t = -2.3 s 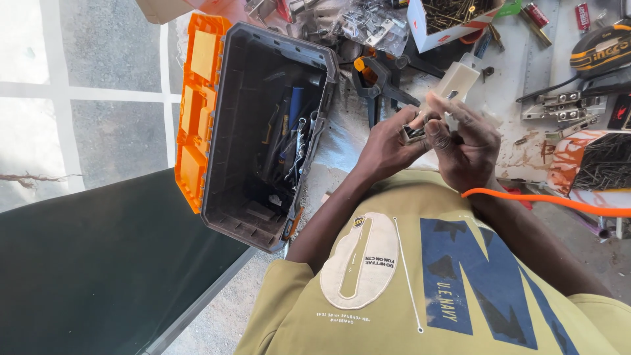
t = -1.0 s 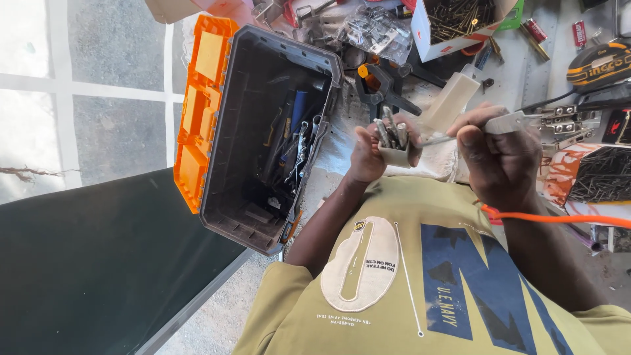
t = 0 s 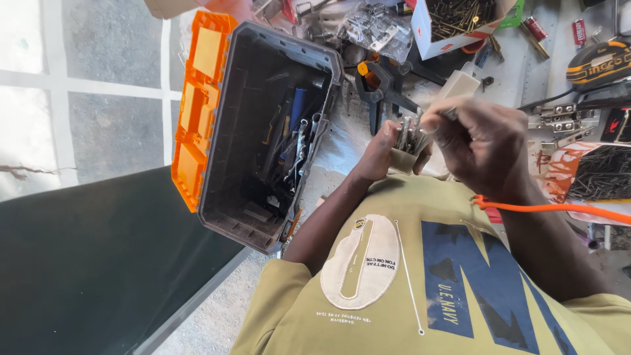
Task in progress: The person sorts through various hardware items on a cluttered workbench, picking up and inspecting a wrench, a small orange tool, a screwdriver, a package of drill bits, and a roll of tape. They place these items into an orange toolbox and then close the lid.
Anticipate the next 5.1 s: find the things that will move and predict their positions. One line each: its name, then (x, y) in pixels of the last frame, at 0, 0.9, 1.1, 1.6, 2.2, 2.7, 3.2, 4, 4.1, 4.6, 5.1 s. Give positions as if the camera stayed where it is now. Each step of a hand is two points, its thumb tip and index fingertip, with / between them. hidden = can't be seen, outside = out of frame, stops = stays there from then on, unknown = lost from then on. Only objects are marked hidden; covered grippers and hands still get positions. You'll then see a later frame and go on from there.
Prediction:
drill bit case base with bits: (405, 152) (407, 158) (407, 160) (386, 137) (412, 147) (413, 153) (402, 171) (403, 169) (406, 172) (402, 178) hidden
translucent plastic drill bit case cover: (455, 92) (455, 92) (455, 92) (451, 105) (558, 68) (485, 70) (414, 123) (412, 126) (416, 130) (405, 146) (394, 122)
left hand: (391, 128)/(428, 156) (405, 124)/(427, 152) (406, 129)/(422, 153) (374, 104)/(401, 122) (414, 115)/(427, 140) (418, 119)/(428, 143) (371, 118)/(424, 118) (400, 109)/(427, 136) (396, 107)/(433, 149) (396, 121)/(427, 157) (407, 130)/(415, 123)
right hand: (428, 119)/(429, 125) (429, 112)/(440, 131) (427, 113)/(443, 134) (446, 89)/(478, 74) (508, 88)/(551, 44) (481, 64)/(477, 39) (403, 106)/(411, 100) (407, 108)/(414, 117) (443, 68)/(431, 70) (384, 91)/(392, 123) (480, 40)/(437, 37)

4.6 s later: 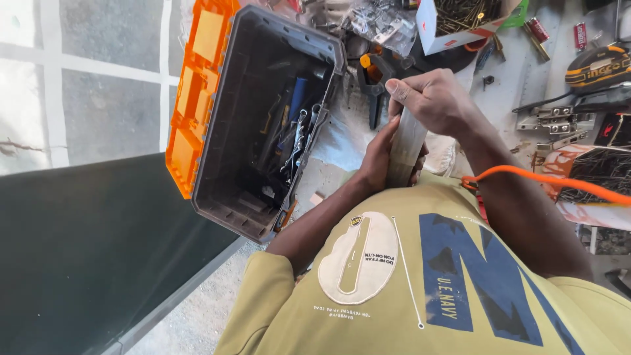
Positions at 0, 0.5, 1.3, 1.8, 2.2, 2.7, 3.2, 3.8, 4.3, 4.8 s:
translucent plastic drill bit case cover: (408, 138) (416, 107) (271, 86) (265, 98) stops
blue magnetic bit holder: (482, 59) (482, 59) (482, 59) (482, 59) (482, 59) (482, 59) (482, 59) (506, 49) (501, 105) (507, 107)
left hand: (398, 116)/(427, 153) (410, 123)/(417, 118) (258, 107)/(252, 100) (293, 100)/(285, 97) (368, 98)/(366, 99) (412, 99)/(411, 105) (445, 78)/(451, 92) (425, 84)/(427, 102) (423, 86)/(430, 101) (423, 89)/(430, 104)
right hand: (387, 84)/(393, 118) (489, 34)/(445, 31) (490, 85)/(473, 92) (445, 96)/(450, 91) (495, 45)/(504, 34) (499, 73)/(509, 50) (499, 90)/(502, 80) (505, 54)/(508, 49) (477, 110)/(488, 102) (477, 115)/(481, 112)

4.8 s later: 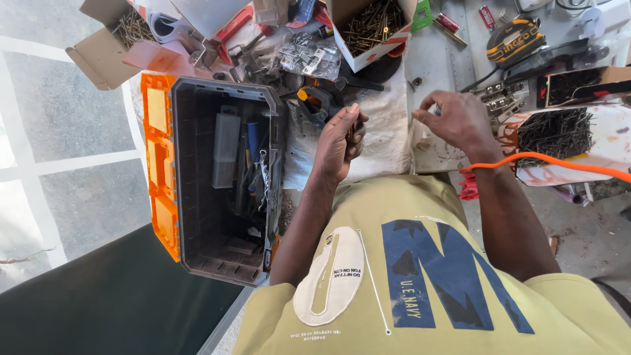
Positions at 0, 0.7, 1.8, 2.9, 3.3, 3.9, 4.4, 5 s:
blue magnetic bit holder: (443, 97) (453, 98) (364, 139) (365, 137) (366, 132) hidden hidden (234, 181)
red magnetic bit holder: (447, 23) (447, 23) (447, 23) (411, 71) (395, 93) (316, 142) (204, 201) (231, 189)
red magnetic bit holder: (487, 17) (487, 17) (487, 17) (481, 19) hidden hidden hidden (245, 196)
left hand: (354, 106)/(366, 117) (362, 106)/(369, 116) (371, 103)/(380, 121) (350, 106)/(376, 107) (343, 104)/(374, 106) (326, 123)/(331, 140) (217, 189)/(219, 185) (209, 178)/(229, 161)
right hand: (418, 111)/(423, 106) (435, 102)/(438, 100) (404, 80)/(407, 60) (499, 26)/(507, 31) (399, 99)/(394, 95) (357, 129)/(358, 109) (415, 89)/(429, 102) (412, 97)/(417, 89)

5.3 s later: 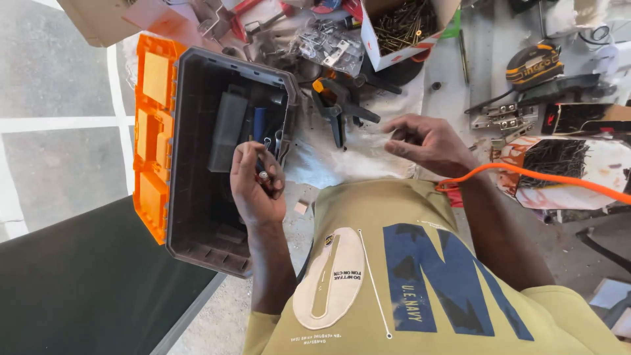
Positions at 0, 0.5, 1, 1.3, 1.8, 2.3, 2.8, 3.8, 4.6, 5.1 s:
blue magnetic bit holder: (305, 151) (397, 135) (410, 129) (417, 126) (376, 141) (326, 159) hidden hidden hidden hidden
red magnetic bit holder: (262, 177) (397, 152) (415, 140) (413, 137) (409, 131) (331, 150) hidden hidden hidden hidden
short brass countersink bit: hidden hidden (359, 124) (362, 130) (358, 143) hidden hidden hidden hidden hidden
long brass-coloured bit: (463, 56) (463, 56) (463, 56) (463, 56) (463, 56) (463, 56) (467, 55) (365, 137) (258, 156) hidden
small black metal collar: (436, 86) (436, 86) (436, 86) (436, 86) (436, 86) (436, 86) (436, 86) (436, 86) (436, 86) (381, 148)
left hand: (246, 146)/(262, 146) (392, 150)/(402, 126) (366, 136)/(361, 109) (370, 138)/(364, 114) (352, 121)/(369, 128) (315, 127)/(335, 146) (233, 164)/(229, 180) (374, 140)/(375, 132) (254, 167)/(244, 154) (332, 135)/(357, 142)
right hand: (388, 143)/(388, 130) (397, 116)/(378, 130) (406, 111)/(399, 135) (398, 121)/(393, 128) (414, 104)/(389, 114) (377, 137)/(381, 123) (458, 82)/(476, 73) (382, 161)/(382, 151) (439, 97)/(449, 82) (381, 153)/(384, 140)

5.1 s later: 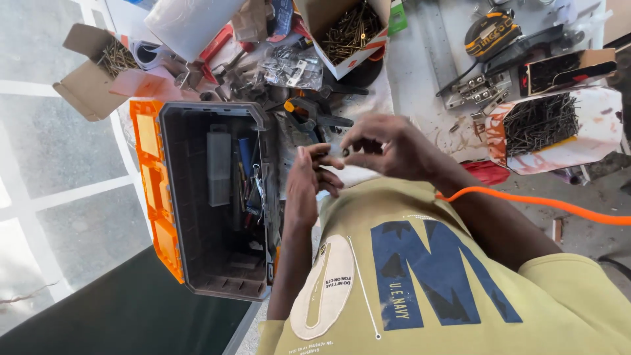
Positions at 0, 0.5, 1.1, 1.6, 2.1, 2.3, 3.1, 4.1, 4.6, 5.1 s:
small black metal collar: (346, 152) (320, 159) hidden hidden hidden hidden hidden hidden hidden hidden
white and red cardboard box of brass screws: (347, 35) (347, 35) (347, 35) (347, 35) (346, 29) (347, 30) (420, 118) (372, 137) stops
small green packet: (397, 18) (397, 18) (397, 18) (397, 18) (397, 18) (397, 18) (397, 18) (332, 112) (233, 191) (250, 199)
left hand: (301, 150)/(329, 150) (283, 149)/(329, 126) (340, 160)/(342, 143) (237, 182)/(228, 175) (274, 150)/(256, 142) (274, 152)/(257, 142) (278, 141)/(257, 130) (307, 153)/(293, 137) (224, 194)/(221, 186) (242, 191)/(232, 183)
right hand: (348, 157)/(347, 144) (360, 151)/(363, 136) (339, 163)/(342, 150) (364, 145)/(366, 134) (371, 33)/(390, 24) (375, 25)/(379, 25) (438, 84)/(424, 80) (342, 111)/(337, 101) (382, 49)/(383, 34) (366, 61)/(359, 48)

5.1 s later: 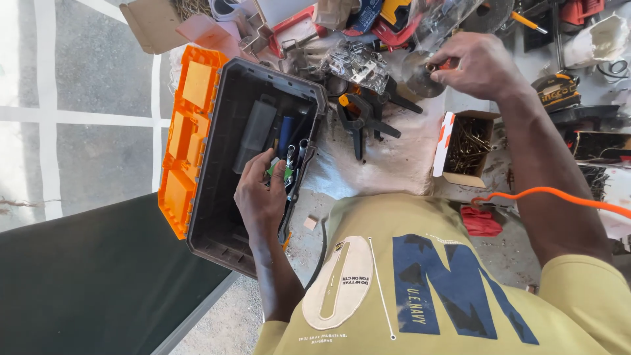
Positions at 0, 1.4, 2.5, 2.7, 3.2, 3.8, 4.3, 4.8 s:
small round orange tool: (446, 66) (445, 50) stops
black round sanding disc pad: (423, 74) (360, 147) (410, 153) (412, 154) (419, 146) (387, 136) (395, 149) (400, 140)
left hand: (281, 161)/(272, 150) (342, 125)/(357, 133) (388, 132)/(394, 143) (390, 137)/(398, 143) (398, 155)/(405, 125) (398, 162)/(396, 103) (398, 169)/(406, 118) (403, 166)/(412, 122)
right hand: (434, 76)/(431, 62) (379, 135)/(373, 138) (416, 119)/(413, 141) (418, 121)/(413, 139) (429, 111)/(422, 125) (390, 129)/(386, 131) (408, 148)/(403, 154) (414, 160)/(409, 164)

